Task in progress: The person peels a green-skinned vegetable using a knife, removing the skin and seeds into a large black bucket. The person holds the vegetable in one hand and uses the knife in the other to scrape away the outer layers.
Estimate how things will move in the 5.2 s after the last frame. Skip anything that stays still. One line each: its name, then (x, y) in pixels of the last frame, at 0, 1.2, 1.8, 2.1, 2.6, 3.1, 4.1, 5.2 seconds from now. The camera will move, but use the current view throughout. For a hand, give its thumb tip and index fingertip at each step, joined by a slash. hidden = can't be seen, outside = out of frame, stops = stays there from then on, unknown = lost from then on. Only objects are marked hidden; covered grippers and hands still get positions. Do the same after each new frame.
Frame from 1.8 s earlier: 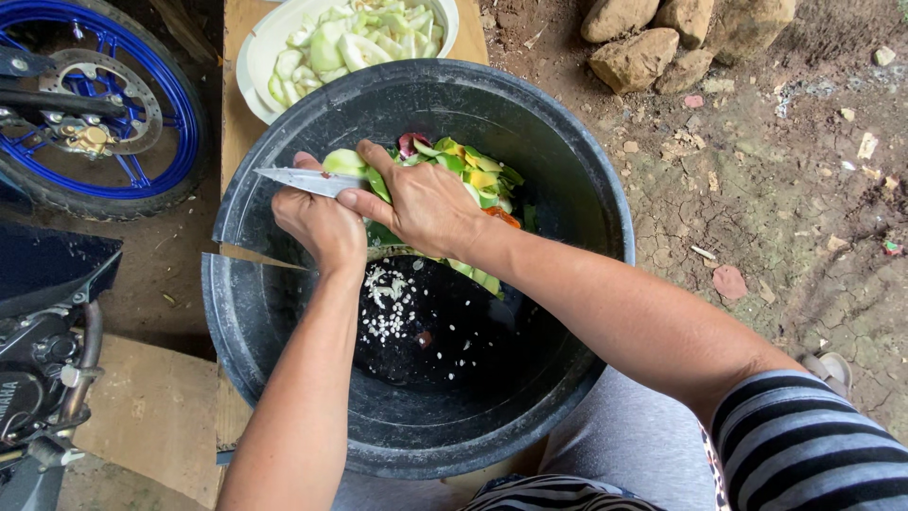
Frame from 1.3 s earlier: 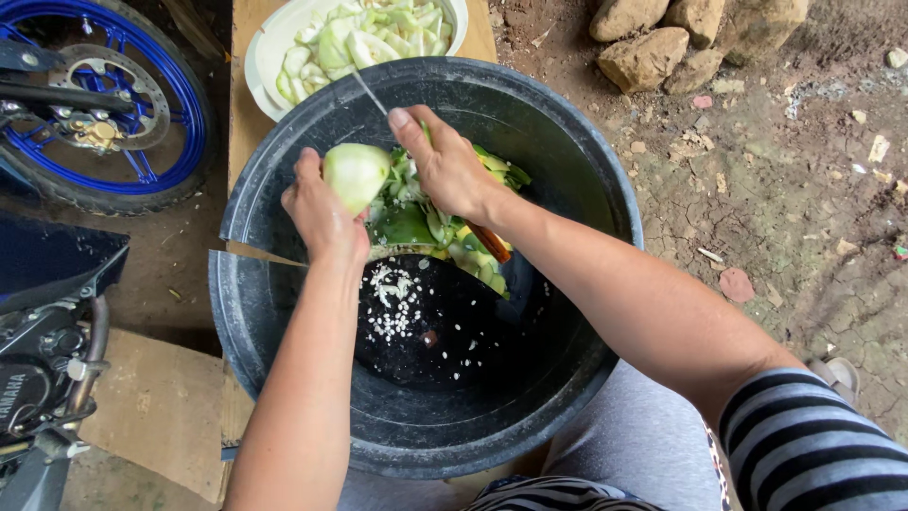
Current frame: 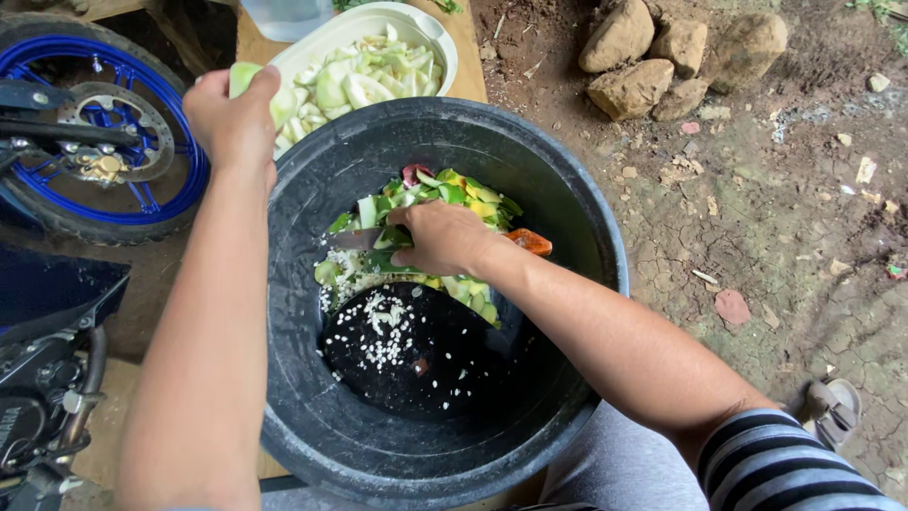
knife with brown wooden handle: (426, 240) (420, 163) (420, 197) (413, 219) (404, 234) (394, 246) (393, 254) (391, 237)
peeled pale green gourd piece: (261, 94) (388, 250) (334, 213) (314, 215) (315, 215) (308, 218) (300, 206) (286, 212)
left hand: (271, 73)/(260, 76) (397, 251)/(391, 229) (295, 185)/(323, 174) (267, 192)/(296, 177) (280, 177)/(288, 174) (275, 180)/(286, 178) (239, 179)/(283, 175) (216, 175)/(278, 170)
right hand: (395, 263)/(391, 228) (408, 175)/(407, 171) (404, 207)/(410, 193) (408, 229)/(394, 205) (399, 245)/(397, 227) (398, 257)/(397, 242) (375, 257)/(379, 238) (376, 238)/(365, 211)

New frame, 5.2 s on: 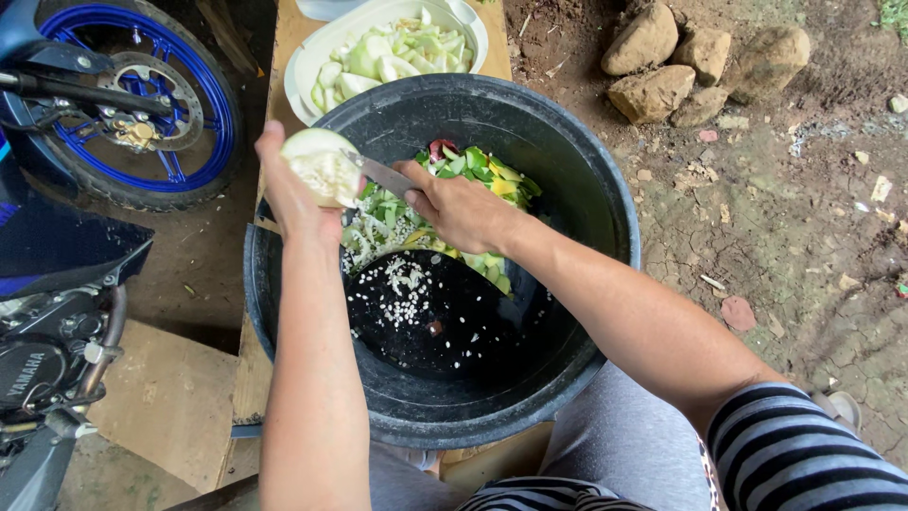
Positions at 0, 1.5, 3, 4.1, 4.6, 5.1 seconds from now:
knife with brown wooden handle: (420, 196) (407, 260) (420, 235) (412, 244) (411, 204) (406, 250)
peeled pale green gourd piece: (322, 168) (314, 172) (328, 160) (321, 161) (336, 173) (340, 159)
left hand: (265, 124)/(317, 129) (254, 152)/(296, 136) (273, 139)/(310, 133) (265, 146)/(310, 131) (282, 135)/(320, 143) (282, 128)/(344, 130)
right hand: (406, 194)/(398, 170) (379, 237)/(367, 236) (389, 214)/(392, 207) (374, 218)/(372, 217) (394, 202)/(404, 193) (366, 220)/(351, 210)

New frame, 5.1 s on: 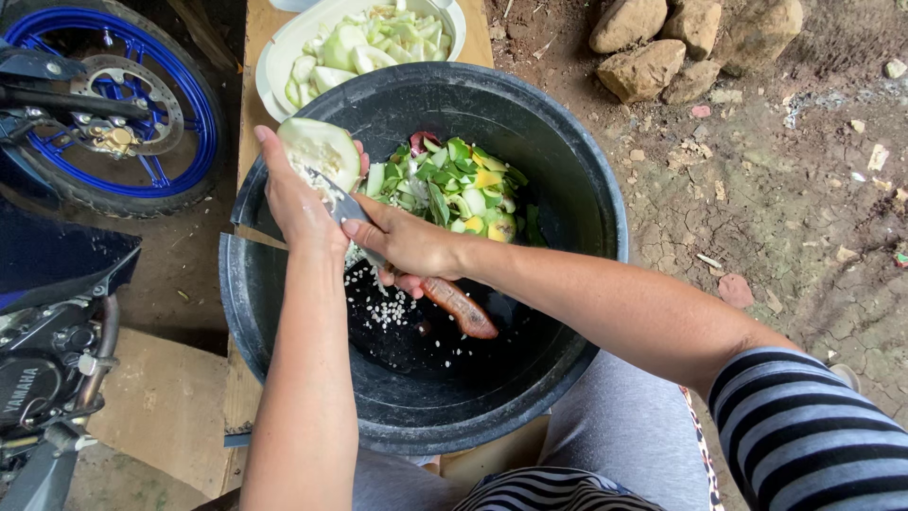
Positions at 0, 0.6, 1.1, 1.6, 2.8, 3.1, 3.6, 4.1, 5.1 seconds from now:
knife with brown wooden handle: (392, 250) (406, 242) (395, 249) (399, 260) (391, 232) (409, 214) (412, 206) (408, 221) (406, 262)
peeled pale green gourd piece: (319, 159) (326, 161) (318, 156) (322, 154) (320, 172) (326, 175) (316, 171) (342, 166) (311, 153)
left hand: (256, 129)/(322, 128) (266, 129)/(322, 130) (254, 130)/(319, 124) (258, 127)/(326, 123) (266, 136)/(310, 138) (280, 141)/(312, 144) (267, 140)/(284, 147) (312, 133)/(334, 133) (246, 143)/(295, 119)
right hand: (349, 222)/(334, 211) (359, 221)/(357, 194) (347, 222)/(337, 212) (350, 226)/(334, 208) (385, 237)/(371, 210) (381, 213)/(385, 200) (416, 212)/(405, 194) (425, 231)/(394, 205) (360, 218)/(356, 218)

